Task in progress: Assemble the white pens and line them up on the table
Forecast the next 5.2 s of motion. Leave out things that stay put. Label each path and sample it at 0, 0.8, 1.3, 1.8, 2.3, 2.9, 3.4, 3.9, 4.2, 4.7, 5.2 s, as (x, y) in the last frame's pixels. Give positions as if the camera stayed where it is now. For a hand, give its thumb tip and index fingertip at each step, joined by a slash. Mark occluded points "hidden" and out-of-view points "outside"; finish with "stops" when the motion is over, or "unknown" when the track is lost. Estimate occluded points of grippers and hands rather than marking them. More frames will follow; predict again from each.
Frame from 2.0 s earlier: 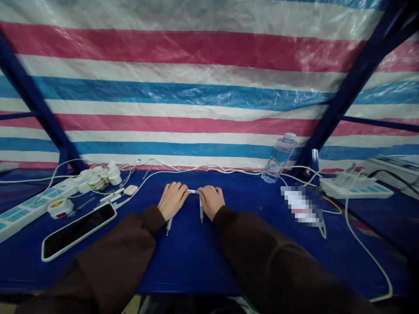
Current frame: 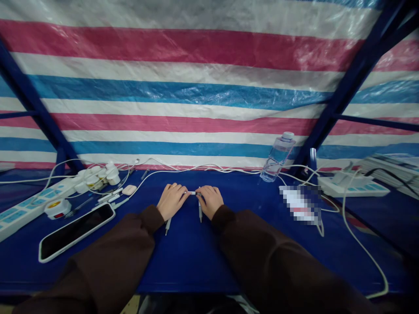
white pen with grey grip: (192, 193) (192, 193) (191, 189) (179, 181) (178, 184) (178, 185) (179, 185) (178, 183) (185, 184) (189, 188) (190, 190)
left hand: (190, 193)/(187, 195) (191, 193)/(186, 198) (188, 190)/(187, 190) (182, 185)/(182, 182) (181, 180)/(178, 182) (181, 180)/(178, 182) (181, 179)/(178, 182) (182, 182)/(180, 182) (186, 187)/(185, 185) (186, 190)/(187, 189) (186, 192)/(189, 191)
right hand: (198, 195)/(195, 194) (199, 194)/(193, 192) (205, 191)/(196, 188) (207, 189)/(205, 182) (207, 187)/(209, 175) (205, 187)/(207, 177) (205, 189)/(204, 180) (207, 188)/(203, 181) (208, 188)/(201, 183) (208, 191)/(200, 188) (200, 193)/(196, 191)

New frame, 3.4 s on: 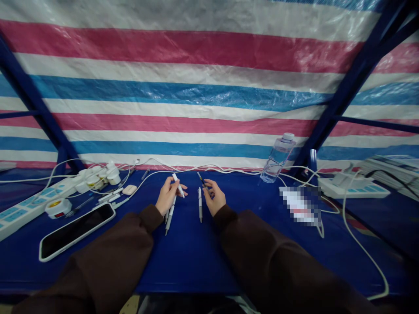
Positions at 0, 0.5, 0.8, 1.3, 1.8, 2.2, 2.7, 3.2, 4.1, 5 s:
white pen with grey grip: (179, 185) (178, 183) (185, 184) (189, 188) (190, 191) (192, 193) (192, 193) stops
left hand: (181, 180)/(178, 182) (182, 182)/(180, 182) (186, 187)/(186, 186) (186, 191)/(187, 189) (186, 192)/(189, 191) (188, 194)/(190, 194) (187, 193)/(188, 194) (184, 191)/(185, 191) stops
right hand: (205, 189)/(204, 181) (207, 188)/(203, 181) (208, 188)/(202, 183) (208, 191)/(200, 188) (200, 194)/(196, 192) (198, 194)/(195, 193) (195, 196)/(193, 193) (201, 191)/(201, 189) (204, 186)/(206, 195) (205, 186)/(206, 196)

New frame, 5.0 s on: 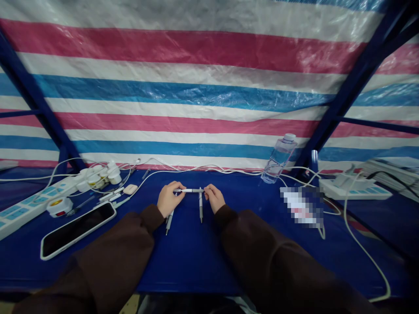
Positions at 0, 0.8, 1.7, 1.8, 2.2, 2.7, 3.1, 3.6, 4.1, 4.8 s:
white pen with grey grip: (191, 190) (188, 186) (180, 195) (181, 194) (182, 196) (183, 197) (186, 194) (192, 195) (193, 205) (196, 205)
left hand: (183, 192)/(186, 191) (182, 181)/(170, 174) (177, 179)/(173, 175) (177, 179)/(174, 175) (178, 179)/(174, 177) (180, 180)/(176, 177) (181, 180)/(176, 176) (189, 193)/(195, 187) (191, 204)/(199, 201) (194, 210)/(201, 201)
right hand: (205, 186)/(206, 196) (206, 184)/(206, 196) (205, 185)/(205, 194) (205, 185)/(205, 194) (204, 186)/(205, 193) (202, 188)/(202, 196) (192, 204)/(195, 210) (194, 206)/(202, 212) (200, 197)/(200, 196) (202, 198)/(198, 194)

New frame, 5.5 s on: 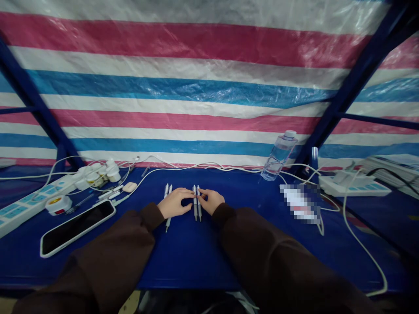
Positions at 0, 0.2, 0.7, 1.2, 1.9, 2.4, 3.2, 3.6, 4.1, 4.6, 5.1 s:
white pen with grey grip: (169, 221) (169, 221) (169, 221) (169, 221) (169, 221) (170, 216) (176, 197) (178, 185) (194, 183) (191, 184) (190, 185)
left hand: (192, 204)/(199, 197) (192, 204)/(198, 197) (192, 204)/(198, 197) (192, 205)/(198, 197) (192, 205)/(198, 198) (179, 190)/(174, 190) (188, 185)/(181, 189) (182, 185)/(179, 182) (185, 190)/(188, 187) (185, 184)/(183, 181) (184, 183)/(183, 182)
right hand: (199, 197)/(196, 191) (199, 196)/(197, 191) (199, 196)/(199, 189) (199, 197)/(197, 191) (199, 197)/(197, 190) (201, 192)/(199, 187) (203, 190)/(200, 187) (203, 190)/(199, 187) (208, 185)/(208, 171) (207, 186)/(200, 186) (201, 190)/(196, 187)

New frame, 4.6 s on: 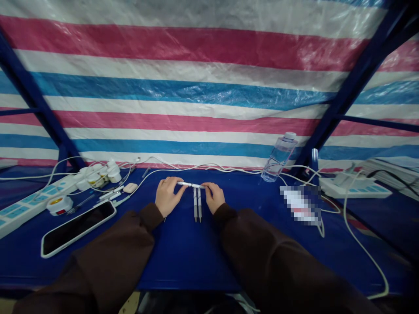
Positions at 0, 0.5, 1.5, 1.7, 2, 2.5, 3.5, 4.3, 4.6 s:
left hand: (186, 185)/(183, 182) (184, 184)/(183, 183) (190, 190)/(187, 190) (191, 194)/(189, 193) (190, 192)/(190, 192) (190, 192)/(192, 190) (191, 194)/(190, 192) stops
right hand: (207, 187)/(200, 187) (201, 191)/(197, 188) (202, 192)/(197, 191) (201, 192)/(197, 191) (199, 193)/(195, 188) (198, 191)/(196, 185) (197, 193)/(195, 192) (199, 194)/(197, 195) (198, 193)/(193, 190)

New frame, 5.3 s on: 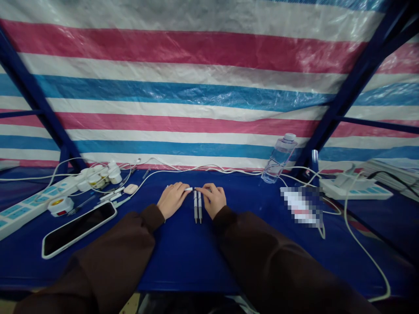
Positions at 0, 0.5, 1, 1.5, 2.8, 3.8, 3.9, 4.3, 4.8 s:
white pen with grey grip: (190, 189) (179, 183) (176, 189) (175, 191) (175, 187) (184, 190) stops
left hand: (189, 191)/(190, 189) (184, 184)/(184, 185) (181, 184)/(179, 183) (178, 185)/(175, 184) (182, 186)/(176, 183) (175, 194)/(189, 189) (175, 193)/(189, 190) (177, 191)/(190, 183) (177, 192)/(191, 183)
right hand: (205, 192)/(196, 188) (209, 188)/(206, 182) (208, 188)/(208, 182) (207, 188)/(207, 183) (207, 189)/(207, 182) (204, 192)/(199, 191) (204, 192)/(199, 191) (203, 192)/(198, 190) (198, 194)/(196, 193)

